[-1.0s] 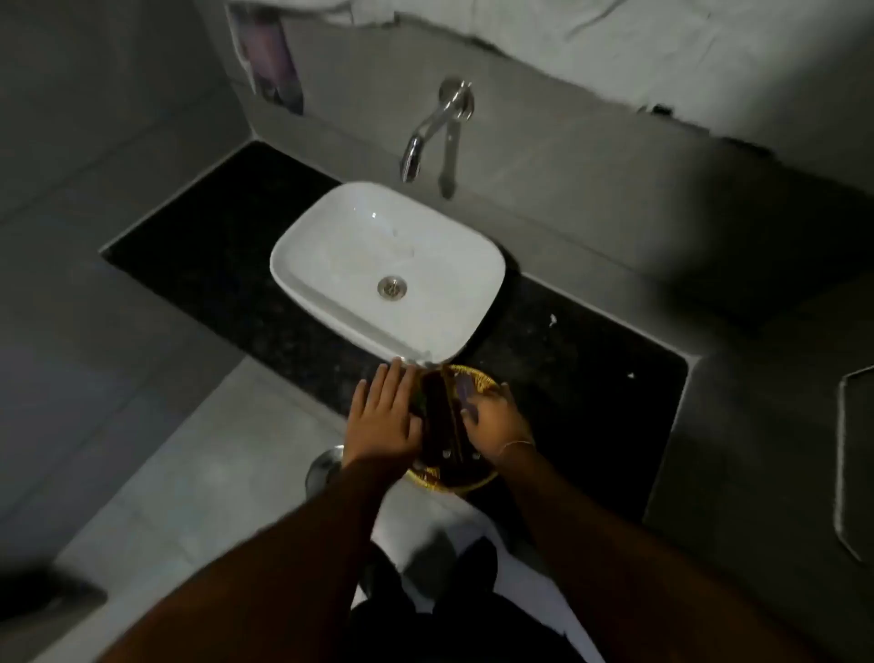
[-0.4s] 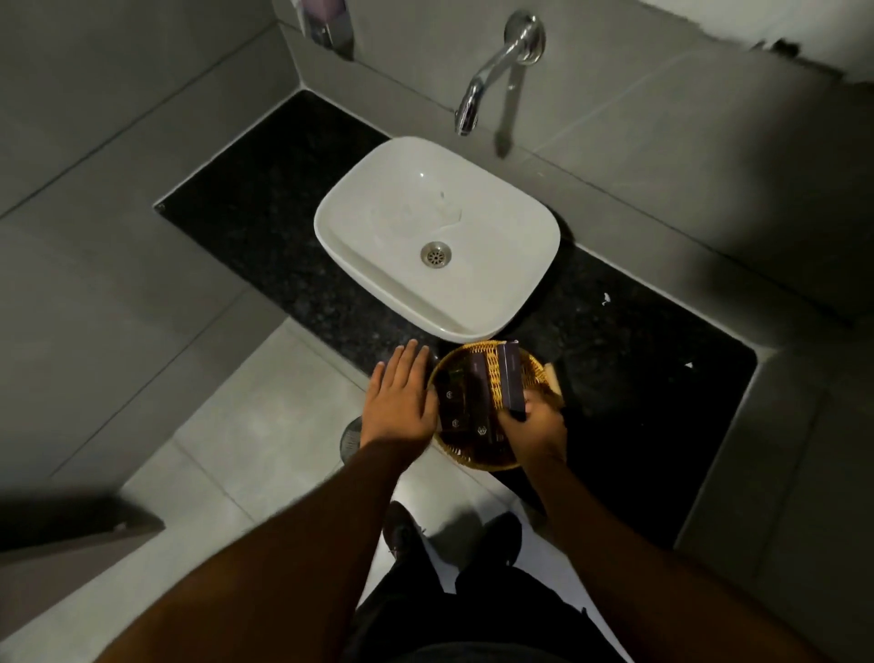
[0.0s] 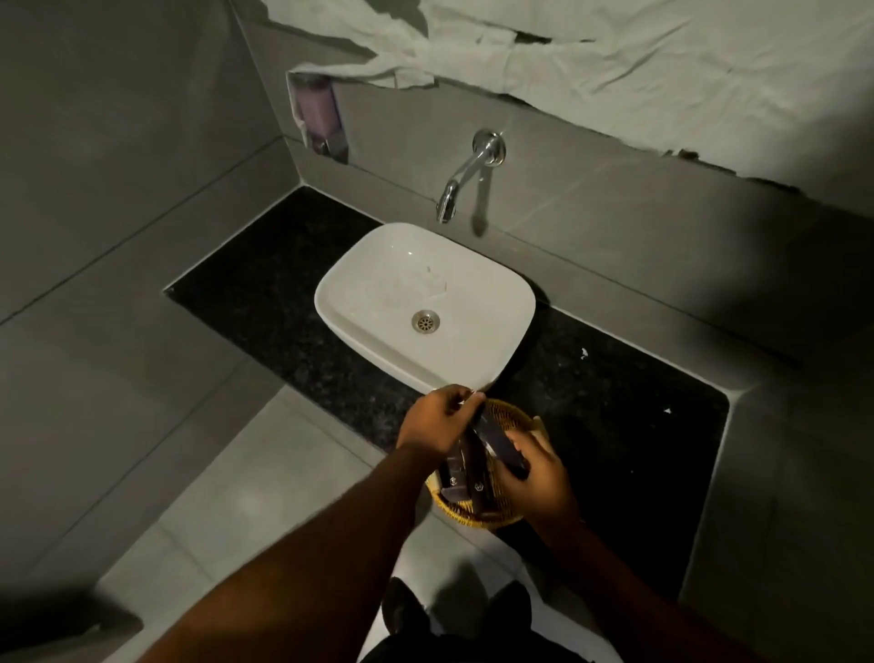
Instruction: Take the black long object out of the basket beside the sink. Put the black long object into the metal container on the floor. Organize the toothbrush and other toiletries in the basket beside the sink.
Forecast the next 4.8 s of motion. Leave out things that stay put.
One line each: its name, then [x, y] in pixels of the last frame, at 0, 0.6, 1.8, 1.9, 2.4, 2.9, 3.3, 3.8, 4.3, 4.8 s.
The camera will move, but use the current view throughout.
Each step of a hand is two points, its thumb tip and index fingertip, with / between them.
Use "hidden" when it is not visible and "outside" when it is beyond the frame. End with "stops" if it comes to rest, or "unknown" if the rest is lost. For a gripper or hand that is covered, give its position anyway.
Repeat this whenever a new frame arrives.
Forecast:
long black cardboard box: [498, 440] [476, 390] [493, 438] [492, 440] [456, 447] [297, 512] [309, 492] [347, 490] hidden hidden
white toothbrush: hidden hidden hidden hidden [492, 461] [476, 463] [469, 480] [464, 490] [446, 489] [473, 437]
small toothpaste tube: hidden hidden hidden hidden hidden [515, 484] [498, 513] [486, 532] [474, 499] [503, 470]
left hand: [482, 392]/[478, 408] [485, 400]/[486, 411] [486, 423]/[477, 396] [483, 424]/[474, 395] [448, 442]/[424, 423] [310, 529]/[298, 533] [329, 498]/[316, 503] [322, 540]/[303, 530] [445, 471]/[461, 477] [465, 444]/[476, 452]
right hand: [496, 464]/[503, 439] [472, 437]/[471, 418] [506, 441]/[516, 443] [504, 441]/[514, 442] [500, 457]/[525, 442] [510, 470]/[519, 473] [492, 488]/[493, 492] [477, 508]/[478, 529] [472, 462]/[488, 493] [524, 422]/[537, 417]

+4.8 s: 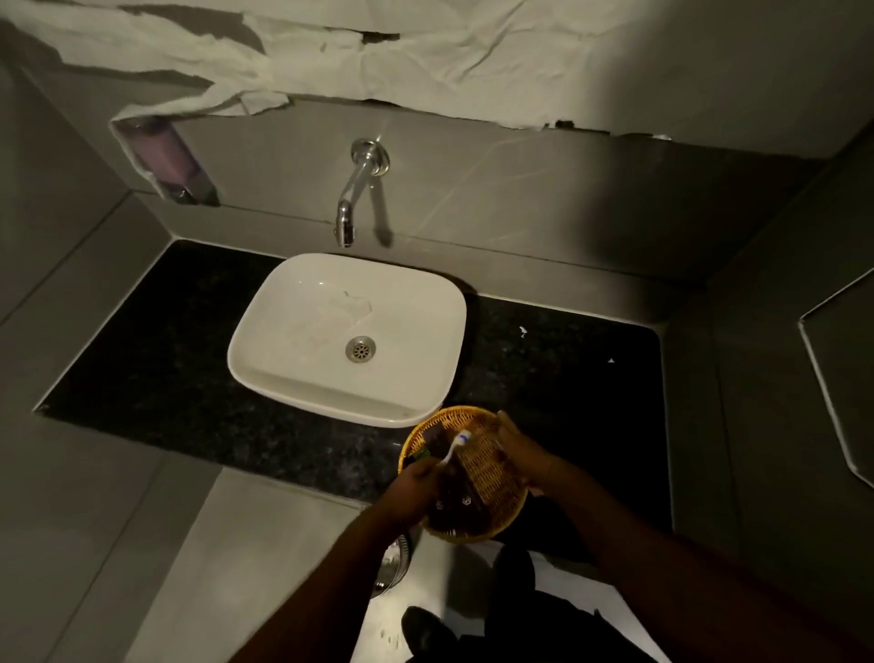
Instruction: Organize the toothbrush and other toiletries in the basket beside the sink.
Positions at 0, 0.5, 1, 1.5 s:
white toothbrush: [445, 458] [454, 445] [476, 469] [478, 466]
small toothpaste tube: [485, 480] [499, 445] [494, 462] [487, 451]
left hand: [439, 468]/[453, 472] [458, 455]/[460, 465] [468, 461]/[467, 462] [470, 460]/[470, 466]
right hand: [490, 425]/[499, 412] [483, 448]/[493, 429] [506, 457]/[507, 473] [495, 458]/[496, 473]

